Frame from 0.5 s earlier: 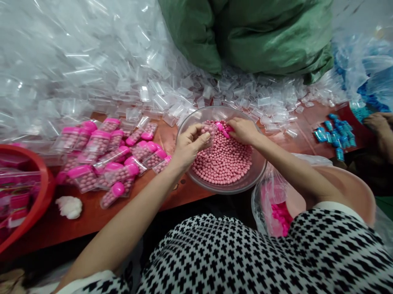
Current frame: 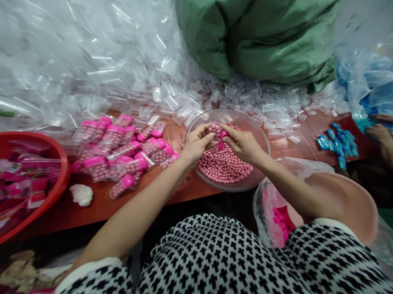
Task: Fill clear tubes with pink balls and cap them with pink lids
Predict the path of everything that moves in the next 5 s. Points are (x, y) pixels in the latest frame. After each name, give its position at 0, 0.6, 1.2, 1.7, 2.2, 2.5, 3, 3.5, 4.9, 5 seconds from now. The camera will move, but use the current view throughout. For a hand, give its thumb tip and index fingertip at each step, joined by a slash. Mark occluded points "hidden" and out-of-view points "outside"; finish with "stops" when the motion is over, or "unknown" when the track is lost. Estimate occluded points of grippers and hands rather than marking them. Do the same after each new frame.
clear plastic tube of pink balls: (214, 131) (215, 133) (220, 148) (220, 149) (214, 143) (211, 136) (209, 134) (217, 136) (139, 137) (139, 137)
pink plastic lid: (223, 135) (226, 128) (229, 144) (227, 146) (220, 139) (217, 131) (213, 128) (223, 128) (140, 129) (140, 129)
left hand: (221, 135)/(214, 127) (227, 141)/(225, 134) (224, 147)/(229, 143) (223, 149)/(229, 147) (219, 145)/(223, 142) (217, 138)/(216, 132) (219, 137)/(214, 130) (220, 137)/(218, 129) (191, 135)/(191, 121) (214, 141)/(215, 126)
right hand: (222, 138)/(213, 128) (222, 131)/(227, 127) (224, 151)/(233, 150) (223, 152)/(231, 149) (218, 144)/(216, 140) (211, 146)/(212, 123) (209, 141)/(211, 121) (236, 124)/(229, 124) (214, 146)/(218, 137) (217, 143)/(222, 133)

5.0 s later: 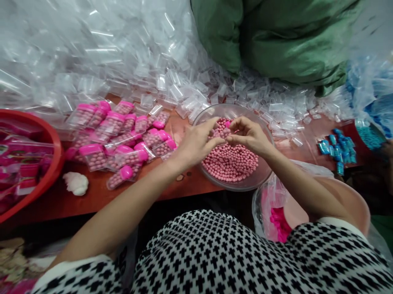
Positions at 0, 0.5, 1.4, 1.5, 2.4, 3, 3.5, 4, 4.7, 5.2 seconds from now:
clear plastic tube of pink balls: (222, 131) (235, 140) (234, 148) (233, 144) (228, 130) (224, 127) (227, 137) (223, 131) (229, 141) (181, 112)
pink plastic lid: (228, 124) (228, 124) (228, 124) (228, 124) (234, 130) (228, 126) (235, 135) (230, 128) (234, 135) (185, 102)
left hand: (222, 138)/(224, 123) (239, 144)/(236, 141) (231, 151)/(235, 153) (230, 147)/(234, 149) (235, 134)/(230, 129) (232, 134)/(224, 128) (230, 139)/(231, 134) (230, 134)/(228, 130) (229, 139)/(232, 137) (183, 110)/(183, 106)
right hand: (225, 140)/(230, 130) (235, 149)/(234, 141) (233, 158)/(235, 153) (233, 153)/(232, 147) (238, 131)/(237, 133) (227, 130)/(228, 127) (233, 141)/(233, 137) (229, 136)/(229, 127) (237, 129)/(227, 138) (230, 104)/(223, 111)

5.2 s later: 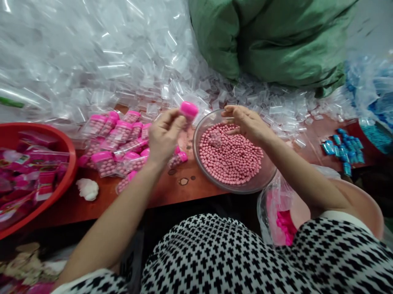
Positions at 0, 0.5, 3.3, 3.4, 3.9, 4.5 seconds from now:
clear plastic tube of pink balls: (185, 118) (165, 129) (172, 133) stops
pink plastic lid: (189, 109) (172, 130) (182, 136) stops
clear plastic tube of pink balls: (214, 138) (216, 140) (220, 137) (221, 134) (226, 137) (230, 140)
bunch of pink plastic lids: hidden hidden (305, 163) (281, 148) (240, 140) (240, 133)
left hand: (187, 117)/(187, 112) (177, 125)/(176, 115) (228, 134)/(220, 126) (228, 137)/(221, 126) (232, 137)/(228, 130) (236, 144)/(232, 137)
right hand: (231, 109)/(224, 115) (214, 146)/(216, 142) (288, 165)/(289, 157) (268, 150)/(267, 139) (246, 128)/(242, 127) (238, 144)/(234, 145)

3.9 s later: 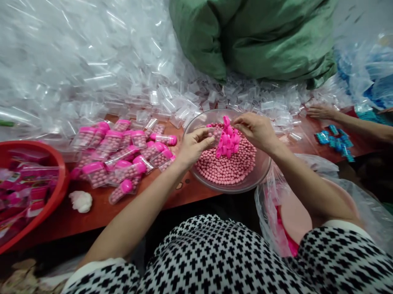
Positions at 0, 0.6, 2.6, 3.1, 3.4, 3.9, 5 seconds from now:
left hand: (219, 137)/(216, 130) (223, 144)/(221, 137) (212, 131)/(209, 128) (214, 136)/(210, 128) (220, 138)/(218, 133) (216, 134)/(214, 131) (219, 138)/(218, 133)
right hand: (235, 126)/(231, 125) (228, 144)/(225, 145) (218, 158)/(218, 163) (227, 152)/(227, 155) (223, 131)/(222, 133) (216, 136)/(221, 136) (226, 134)/(226, 116)

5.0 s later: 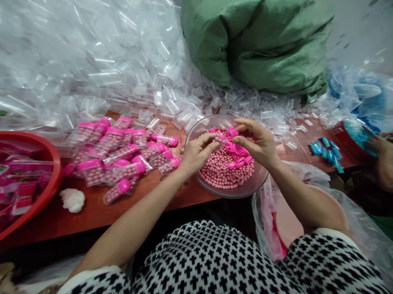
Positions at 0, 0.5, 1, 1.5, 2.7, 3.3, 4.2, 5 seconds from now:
clear plastic tube of pink balls: (217, 143) (216, 148) (212, 141) (221, 148) (154, 138) (148, 143) stops
pink plastic lid: (232, 132) (224, 143) (216, 130) (226, 143) (158, 138) (154, 137) stops
clear plastic tube of pink balls: hidden hidden hidden hidden (213, 137) (223, 139) (220, 143) (220, 138)
left hand: (223, 143)/(222, 138) (222, 148)/(225, 142) (216, 136)/(214, 131) (223, 146)/(225, 140) (167, 133)/(165, 124) (227, 145)/(224, 143) (227, 145)/(222, 139) (225, 141)/(221, 135)
right hand: (231, 140)/(232, 123) (221, 150)/(221, 148) (234, 144)/(228, 125) (228, 133)/(221, 144) (210, 144)/(209, 139) (224, 147)/(221, 136) (232, 163)/(233, 166) (229, 138)/(225, 130)

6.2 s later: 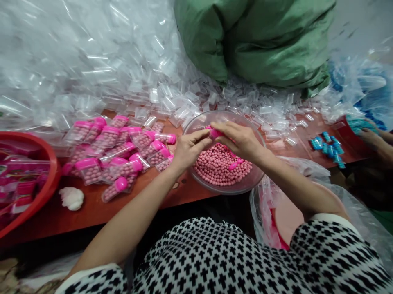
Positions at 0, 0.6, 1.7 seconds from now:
clear plastic tube of pink balls: (210, 137) (216, 143) (148, 145)
pink plastic lid: (215, 133) (220, 136) (154, 137)
left hand: (216, 141)/(216, 133) (217, 142)/(219, 134) (150, 140)/(152, 134)
right hand: (216, 139)/(208, 127) (221, 130)/(213, 136) (273, 138)/(273, 139)

